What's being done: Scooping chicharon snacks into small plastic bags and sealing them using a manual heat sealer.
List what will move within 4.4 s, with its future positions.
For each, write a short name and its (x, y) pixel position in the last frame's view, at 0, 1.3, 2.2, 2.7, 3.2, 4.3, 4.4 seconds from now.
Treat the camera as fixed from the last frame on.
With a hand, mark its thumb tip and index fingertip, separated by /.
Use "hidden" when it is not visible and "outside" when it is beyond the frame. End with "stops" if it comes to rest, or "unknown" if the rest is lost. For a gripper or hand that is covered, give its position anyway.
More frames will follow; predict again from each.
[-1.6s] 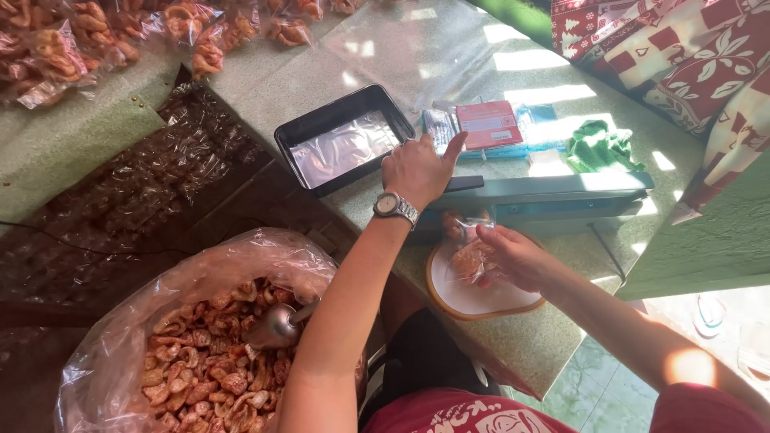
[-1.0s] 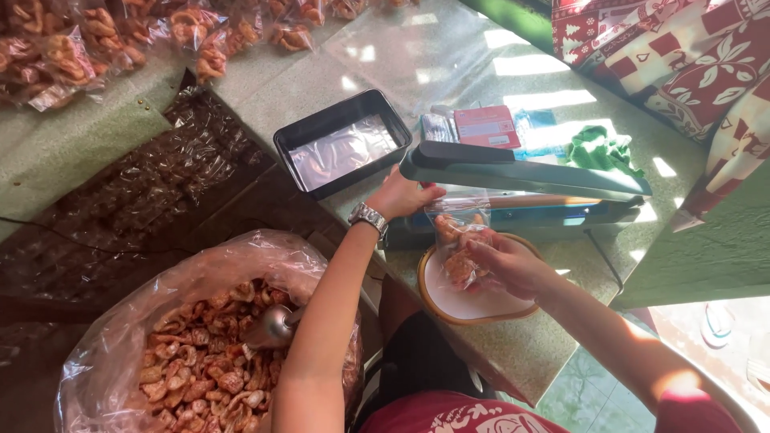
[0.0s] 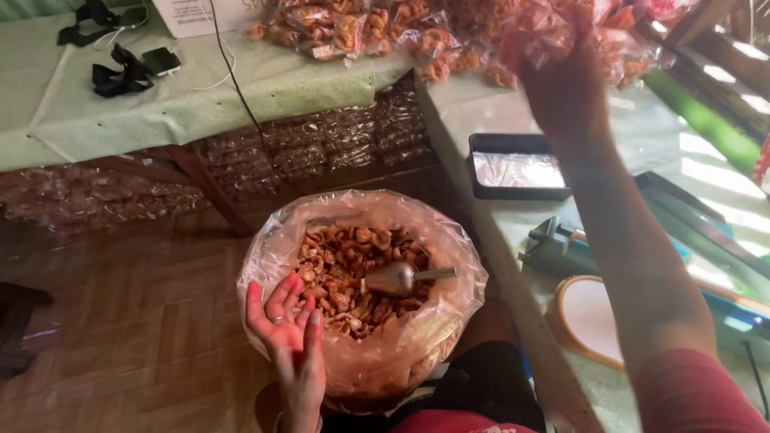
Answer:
small clear plastic snack bag: hidden (369, 185) (191, 347) (209, 370) (209, 359) (299, 296) (314, 280)
metal scoop: (395, 279) (395, 279) (356, 265) (361, 289) (361, 294) (367, 265) (381, 257)
left hand: (312, 313)/(257, 283) (352, 250)/(332, 231) (184, 399)/(190, 399) (206, 418)/(208, 414) (220, 384)/(226, 378) (301, 296)/(302, 290) (319, 281)/(319, 276)
right hand: (533, 92)/(538, 92) (388, 203)/(389, 202) (392, 257)/(383, 246) (384, 283)/(384, 273) (382, 281)/(377, 279) (404, 265)/(404, 257) (419, 257)/(417, 252)

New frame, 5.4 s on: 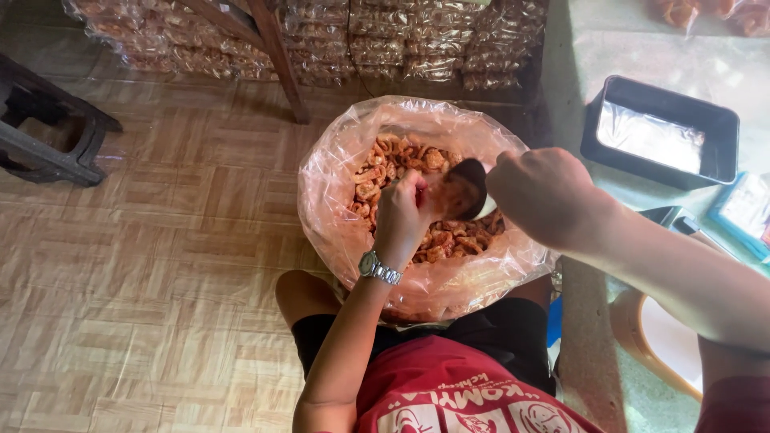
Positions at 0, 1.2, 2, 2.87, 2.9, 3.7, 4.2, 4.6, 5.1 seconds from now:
small clear plastic snack bag: (436, 200) (437, 189) (466, 184) (430, 189) (432, 189) (436, 182) (436, 211) (399, 197) (498, 164)
metal scoop: (464, 190) (460, 219) stops
left hand: (426, 191)/(427, 194) (428, 157)/(424, 149) (476, 231)/(457, 217) (410, 230)/(453, 193) (413, 234)/(453, 198) (437, 231)/(446, 178) (431, 230)/(458, 191) (382, 212)/(423, 177) (459, 211)/(459, 152)
right hand: (528, 186)/(524, 194) (463, 202)/(466, 187) (488, 163)/(482, 156) (469, 130)/(471, 135) (468, 128)/(468, 131) (459, 171)/(459, 160) (467, 211)/(449, 201) (455, 176)/(426, 106) (522, 153)/(524, 143)

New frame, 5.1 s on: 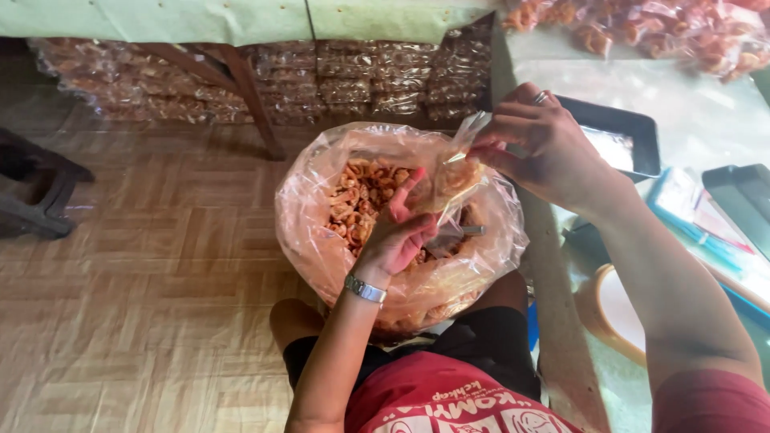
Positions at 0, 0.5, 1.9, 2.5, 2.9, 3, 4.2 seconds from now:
small clear plastic snack bag: (455, 174) (523, 175) (657, 219) (683, 259) (698, 276) (706, 272) (694, 267)
left hand: (426, 220)/(423, 170) (480, 224)/(484, 216) (637, 273)/(667, 204) (701, 290)/(663, 202) (672, 282)/(662, 252) (679, 286)/(661, 252) (682, 263)/(690, 240)
right hand: (470, 160)/(471, 152) (532, 165)/(544, 165) (676, 202)/(699, 159) (640, 294)/(763, 260) (680, 286)/(673, 265) (697, 286)/(673, 266) (701, 280)/(719, 255)

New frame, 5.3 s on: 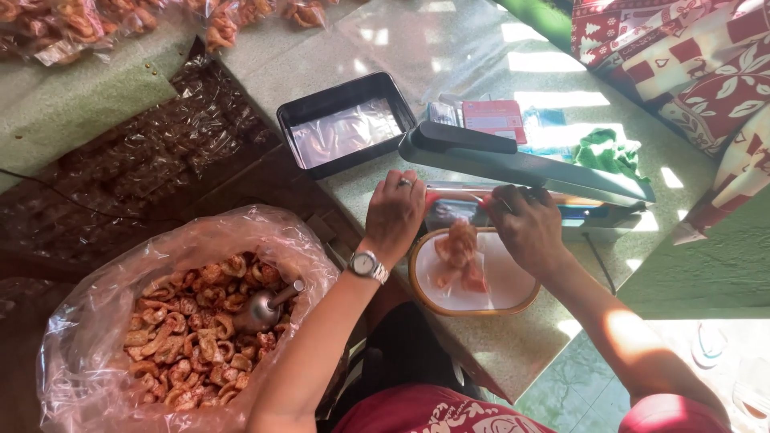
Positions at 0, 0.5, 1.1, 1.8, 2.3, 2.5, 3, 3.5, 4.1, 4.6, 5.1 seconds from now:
small clear plastic snack bag: (460, 247) (462, 237) (461, 241) (461, 241) (468, 245) (464, 243) (462, 240) (464, 235) (404, 255) (310, 339) hidden
blue heat sealer with hinged arm: (523, 168) (523, 168) (518, 171) (529, 197) (526, 194) (528, 194) (530, 190) (511, 169) stops
left hand: (437, 195)/(417, 197) (435, 187)/(426, 185) (439, 165)/(460, 168) (431, 138)/(423, 156) (448, 139)/(426, 149) (449, 140)/(426, 149) (459, 132)/(435, 137) (429, 169)/(430, 156) (390, 251)/(359, 212) outside outside/(110, 422)
right hand: (486, 202)/(493, 208) (484, 188)/(498, 205) (549, 101)/(536, 95) (446, 131)/(449, 98) (492, 224)/(476, 240) (466, 225)/(462, 236) (465, 224)/(461, 238) (463, 226)/(458, 229) (421, 274)/(408, 226) (323, 326)/(296, 310) (289, 133)/(284, 110)

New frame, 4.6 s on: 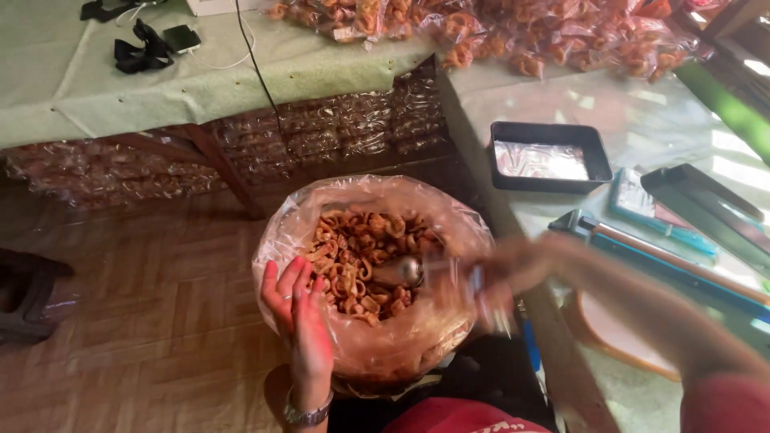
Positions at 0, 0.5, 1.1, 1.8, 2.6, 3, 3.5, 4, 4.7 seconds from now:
small clear plastic snack bag: hidden hidden (506, 163) (506, 159) (372, 220) (321, 266) (208, 354) (236, 369) (248, 350)
metal scoop: (402, 272) (402, 272) (402, 272) (402, 272) (402, 272) (402, 272) (364, 242) (367, 276) (373, 287)
left hand: (305, 283)/(282, 260) (321, 298)/(319, 275) (357, 307)/(359, 290) (390, 304)/(390, 288) (377, 237)/(386, 230) (261, 293)/(257, 287) (172, 403)/(178, 402) (206, 403)/(196, 403) (237, 377)/(229, 375)
right hand: (485, 292)/(456, 273) (497, 141)/(498, 124) (509, 172)/(516, 169) (498, 174)/(505, 172) (397, 236)/(399, 235) (412, 263)/(407, 254) (407, 244)/(401, 234) (387, 270)/(400, 263) (390, 282)/(383, 278)

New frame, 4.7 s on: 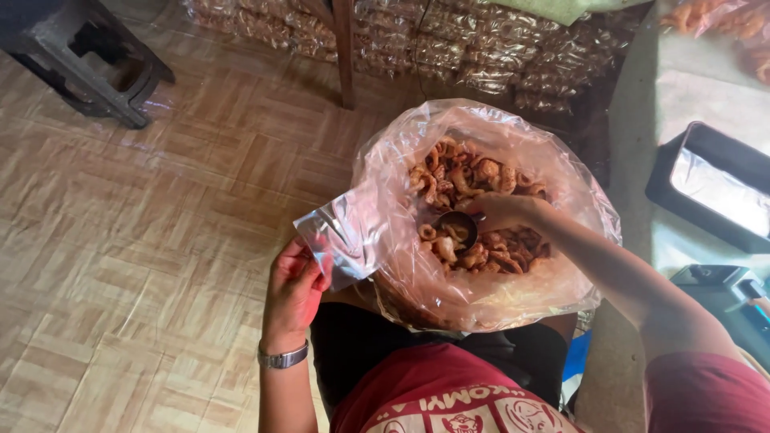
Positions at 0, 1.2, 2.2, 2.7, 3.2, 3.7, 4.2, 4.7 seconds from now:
small clear plastic snack bag: (343, 236) (478, 182) (479, 170) (498, 189) (501, 190) (472, 194) (483, 199) (484, 191)
metal scoop: (455, 231) (521, 211) (542, 196) (546, 194) (561, 190) (504, 226) (518, 235) (518, 235)
left hand: (325, 254)/(319, 249) (477, 191)/(478, 189) (481, 179)/(485, 176) (494, 198)/(496, 197) (486, 184)/(487, 188) (462, 178)/(464, 176) (484, 178)/(485, 175) (488, 164)/(481, 150)
right hand: (475, 235)/(467, 227) (549, 235)/(549, 231) (589, 224)/(575, 210) (594, 226)/(589, 220) (631, 207)/(623, 211) (529, 239)/(529, 220) (496, 194)/(489, 183) (497, 210)/(494, 200)

